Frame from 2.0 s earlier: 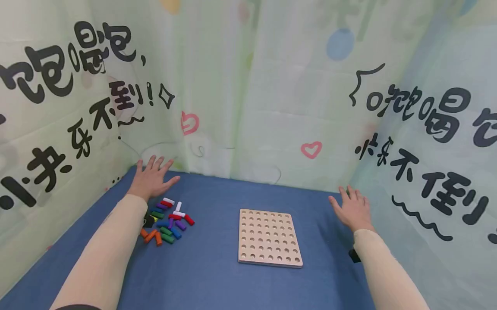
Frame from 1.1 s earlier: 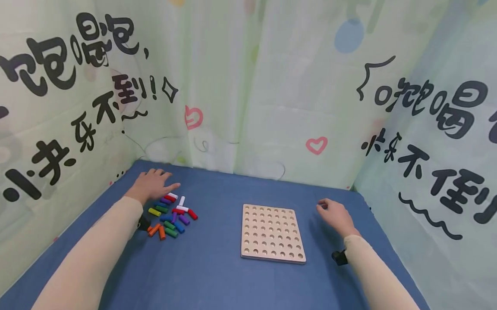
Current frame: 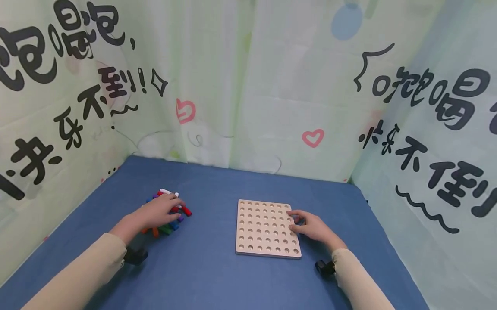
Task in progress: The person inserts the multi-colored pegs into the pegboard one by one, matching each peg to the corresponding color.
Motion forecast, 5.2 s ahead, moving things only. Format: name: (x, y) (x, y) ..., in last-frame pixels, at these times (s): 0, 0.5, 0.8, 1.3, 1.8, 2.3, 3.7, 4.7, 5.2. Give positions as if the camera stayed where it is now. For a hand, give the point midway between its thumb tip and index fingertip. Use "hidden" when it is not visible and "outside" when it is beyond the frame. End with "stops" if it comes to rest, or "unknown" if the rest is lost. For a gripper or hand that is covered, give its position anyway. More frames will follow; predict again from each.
purple peg: (180, 219) (180, 219) (180, 219) (180, 219) (182, 217) (198, 207) (227, 199) (241, 197) (243, 196)
left hand: (192, 210) (191, 216) (189, 217) (189, 216) (192, 217) (209, 209) (236, 200) (249, 197) (252, 196)

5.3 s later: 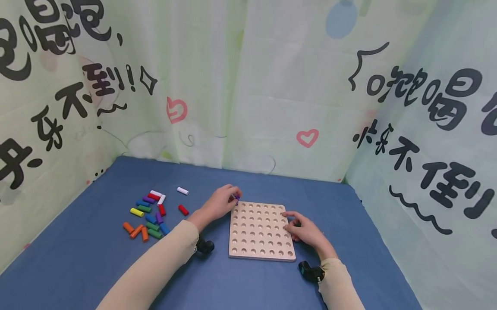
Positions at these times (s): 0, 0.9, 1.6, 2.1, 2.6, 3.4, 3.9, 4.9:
left hand: (246, 198) (246, 199) (243, 200) (239, 201) (231, 204) (215, 206) (205, 207) (180, 206)

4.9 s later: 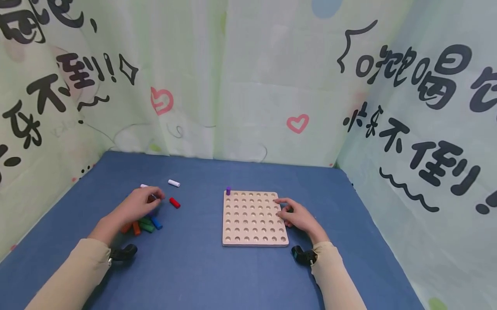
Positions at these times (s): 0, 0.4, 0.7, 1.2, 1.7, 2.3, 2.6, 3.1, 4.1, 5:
purple peg: (150, 212) (150, 212) (153, 213) (157, 207) (161, 201) (176, 199) (191, 197) (213, 192) (233, 186) (236, 190)
left hand: (172, 200) (165, 211) (166, 215) (169, 210) (174, 205) (189, 199) (201, 196) (224, 191) (244, 184) (247, 188)

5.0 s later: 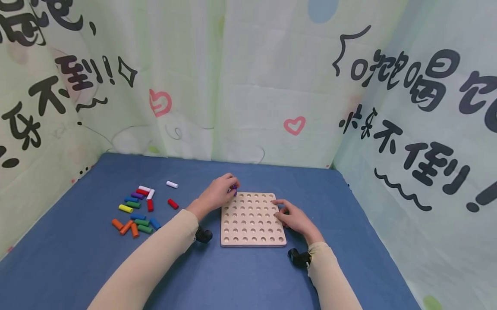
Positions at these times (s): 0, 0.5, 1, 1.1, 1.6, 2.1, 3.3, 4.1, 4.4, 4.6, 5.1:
left hand: (245, 189) (245, 189) (244, 188) (244, 188) (244, 190) (241, 190) (205, 186) (161, 187) (153, 191) stops

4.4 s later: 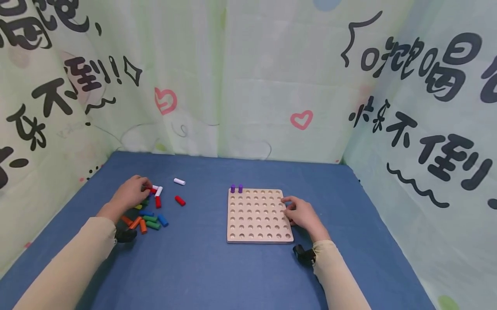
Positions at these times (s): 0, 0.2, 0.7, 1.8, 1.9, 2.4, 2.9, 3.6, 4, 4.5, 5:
purple peg: hidden hidden (151, 191) (154, 187) (155, 185) (166, 181) (178, 183) (191, 183) (197, 185) (202, 184) (207, 185)
left hand: (160, 189) (160, 189) (161, 192) (164, 185) (166, 182) (179, 179) (188, 180) (199, 180) (206, 180) (212, 179) (218, 180)

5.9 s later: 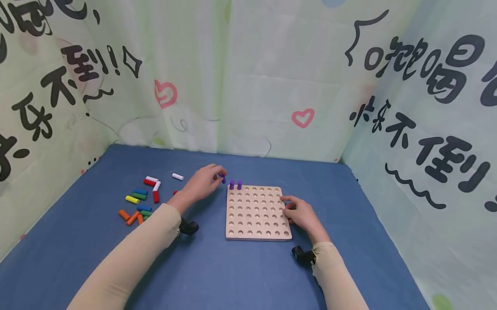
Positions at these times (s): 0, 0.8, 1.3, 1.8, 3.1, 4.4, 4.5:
purple peg: (223, 179) (231, 179) (237, 181) (240, 180) (246, 185) stops
left hand: (232, 177) (240, 176) (244, 178) (248, 177) (255, 182) (250, 182) (247, 182)

